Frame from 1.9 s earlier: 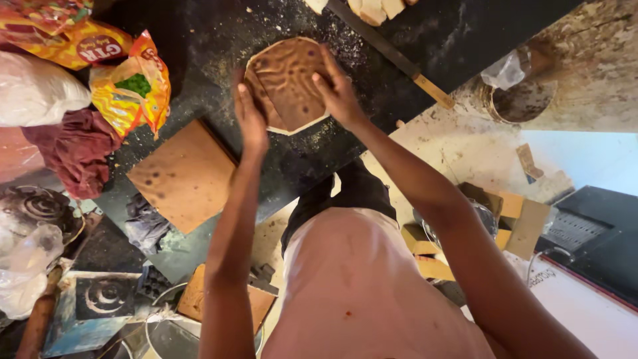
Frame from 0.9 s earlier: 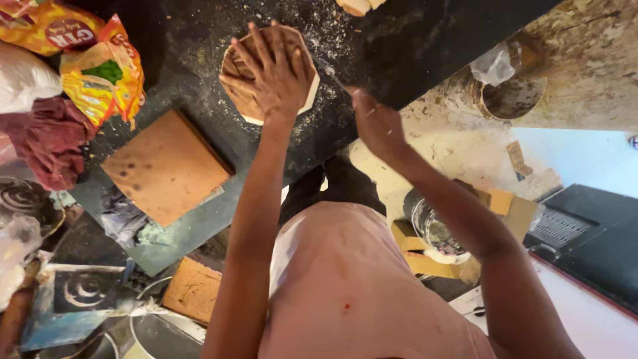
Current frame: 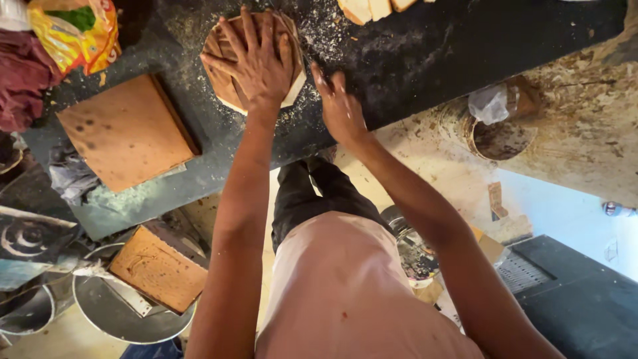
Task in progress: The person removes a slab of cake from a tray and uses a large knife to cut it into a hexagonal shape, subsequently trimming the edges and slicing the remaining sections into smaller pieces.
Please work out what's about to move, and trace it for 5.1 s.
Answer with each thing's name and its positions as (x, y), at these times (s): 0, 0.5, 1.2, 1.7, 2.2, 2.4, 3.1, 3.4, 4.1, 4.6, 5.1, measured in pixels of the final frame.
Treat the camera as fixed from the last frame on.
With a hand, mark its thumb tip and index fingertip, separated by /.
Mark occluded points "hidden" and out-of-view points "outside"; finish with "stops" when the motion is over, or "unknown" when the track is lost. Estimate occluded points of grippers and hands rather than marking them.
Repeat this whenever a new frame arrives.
octagonal brown cake slab: (254, 62) (250, 64) (258, 59) (249, 51) (254, 54) (252, 52) (245, 49) (243, 48) (249, 45) (247, 50) (250, 57)
long knife with wooden handle: (305, 50) (337, 78) (291, 37) (298, 88) (315, 77) (310, 86) (290, 80) (287, 55) (341, 62) (341, 62) (338, 80)
left hand: (285, 40)/(266, 11) (215, 15)/outside (229, 55)/(217, 52) (216, 109)/(282, 60) (286, 92)/(279, 21) (295, 89)/(275, 18) (285, 80)/(274, 24) (284, 75)/(274, 22) outside (243, 101)/(219, 78) (291, 63)/(288, 18)
right hand: (336, 107)/(320, 74) (340, 119)/(343, 108) (293, 46)/(290, 33) (278, 131)/(279, 117) (311, 114)/(318, 100) (306, 148)/(311, 113) (301, 159)/(300, 119) (302, 127)/(298, 91) (265, 85)/(296, 66) (281, 1)/outside (340, 128)/(353, 96)

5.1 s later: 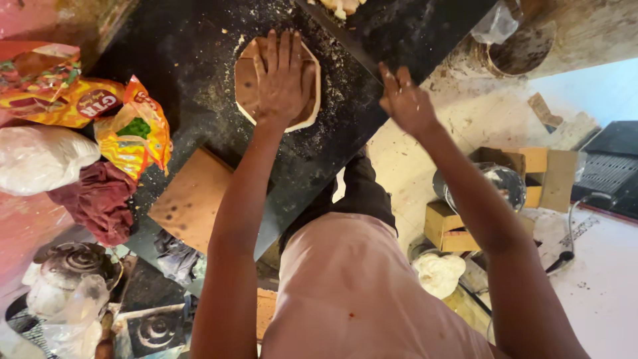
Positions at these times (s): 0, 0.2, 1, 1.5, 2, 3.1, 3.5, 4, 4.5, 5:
octagonal brown cake slab: (278, 82) (277, 80) (277, 81) (275, 80) (275, 83) (271, 74) (261, 83) (252, 88) (259, 86) (260, 82)
long knife with wooden handle: (363, 58) (349, 92) (324, 104) (330, 95) (374, 56) (316, 59) (302, 64) (292, 59) (334, 64) (283, 49)
left hand: (315, 67)/(294, 29) (300, 57)/(288, 26) (301, 57)/(289, 34) (301, 55)/(291, 35) (235, 40)/(247, 40) (277, 64)/(244, 44) (270, 53)/(244, 39) (265, 57)/(238, 43) (242, 67)/(212, 48) (233, 86)/(214, 82)
right hand: (385, 101)/(385, 64) (365, 139)/(361, 111) (341, 165)/(341, 131) (351, 158)/(353, 128) (306, 111)/(314, 92) (371, 93)/(347, 71) (356, 93)/(324, 74) (347, 94)/(319, 74) (349, 109)/(344, 99) (282, 58)/(274, 55)

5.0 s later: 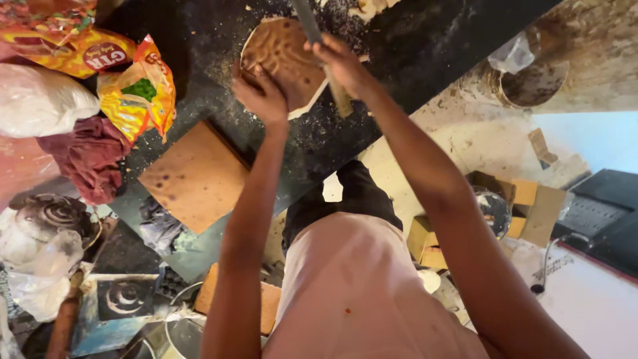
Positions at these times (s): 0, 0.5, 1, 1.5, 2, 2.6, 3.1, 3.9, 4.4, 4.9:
octagonal brown cake slab: (285, 68) (285, 60) (284, 63) (282, 58) (285, 62) (300, 56) (293, 66) (298, 59) (292, 92) (286, 93)
long knife with wooden handle: (316, 40) (329, 59) (338, 83) (356, 78) (323, 51) (352, 83) (341, 51) (359, 29) (354, 68) (329, 86)
left hand: (257, 66)/(238, 58) (314, 41)/(297, 14) (310, 47)/(294, 20) (263, 116)/(276, 45) (279, 114)/(310, 51) (290, 15)/outside (288, 79)/(247, 58) (347, 45)/(277, 15) (331, 111)/(311, 46) (315, 75)/(290, 52)
right hand: (314, 48)/(305, 44) (360, 119)/(348, 87) (359, 127)/(348, 92) (369, 147)/(371, 120) (324, 54)/(314, 49) (342, 112)/(336, 104) (342, 61)/(335, 59) (415, 70)/(392, 44) (396, 109)/(382, 85) (376, 140)/(358, 110)

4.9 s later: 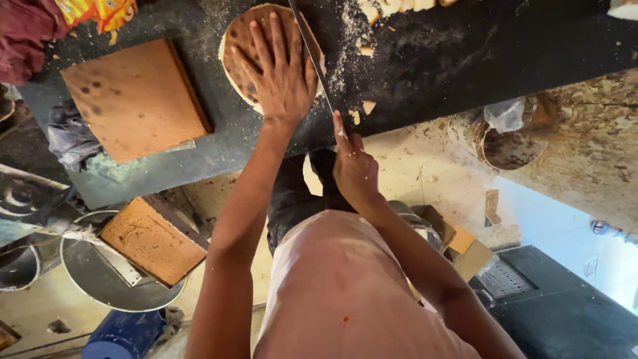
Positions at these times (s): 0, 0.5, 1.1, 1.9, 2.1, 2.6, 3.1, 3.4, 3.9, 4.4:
octagonal brown cake slab: (271, 60) (273, 56) (272, 56) (264, 63) (261, 64) (264, 64) (266, 49) (263, 51) stops
long knife with wooden handle: (319, 75) (326, 60) (320, 67) (335, 33) (286, 10) (312, 47) (305, 41) (303, 40) (308, 56) (333, 85)
left hand: (309, 56)/(292, 18) (313, 53)/(301, 19) (310, 53)/(294, 17) (246, 123)/(247, 116) (249, 114)/(276, 101) (235, 72)/(216, 69) (293, 39)/(270, 4) (295, 37)/(269, 4) (295, 41)/(270, 9) (294, 41)/(263, 6)
right hand: (345, 149)/(339, 113) (342, 140)/(339, 104) (340, 149)/(336, 111) (334, 56)/(336, 43) (282, 17)/(280, 5) (323, 73)/(323, 62) (334, 122)/(322, 81) (337, 120)/(323, 80) (342, 137)/(330, 95) (361, 154)/(354, 116)

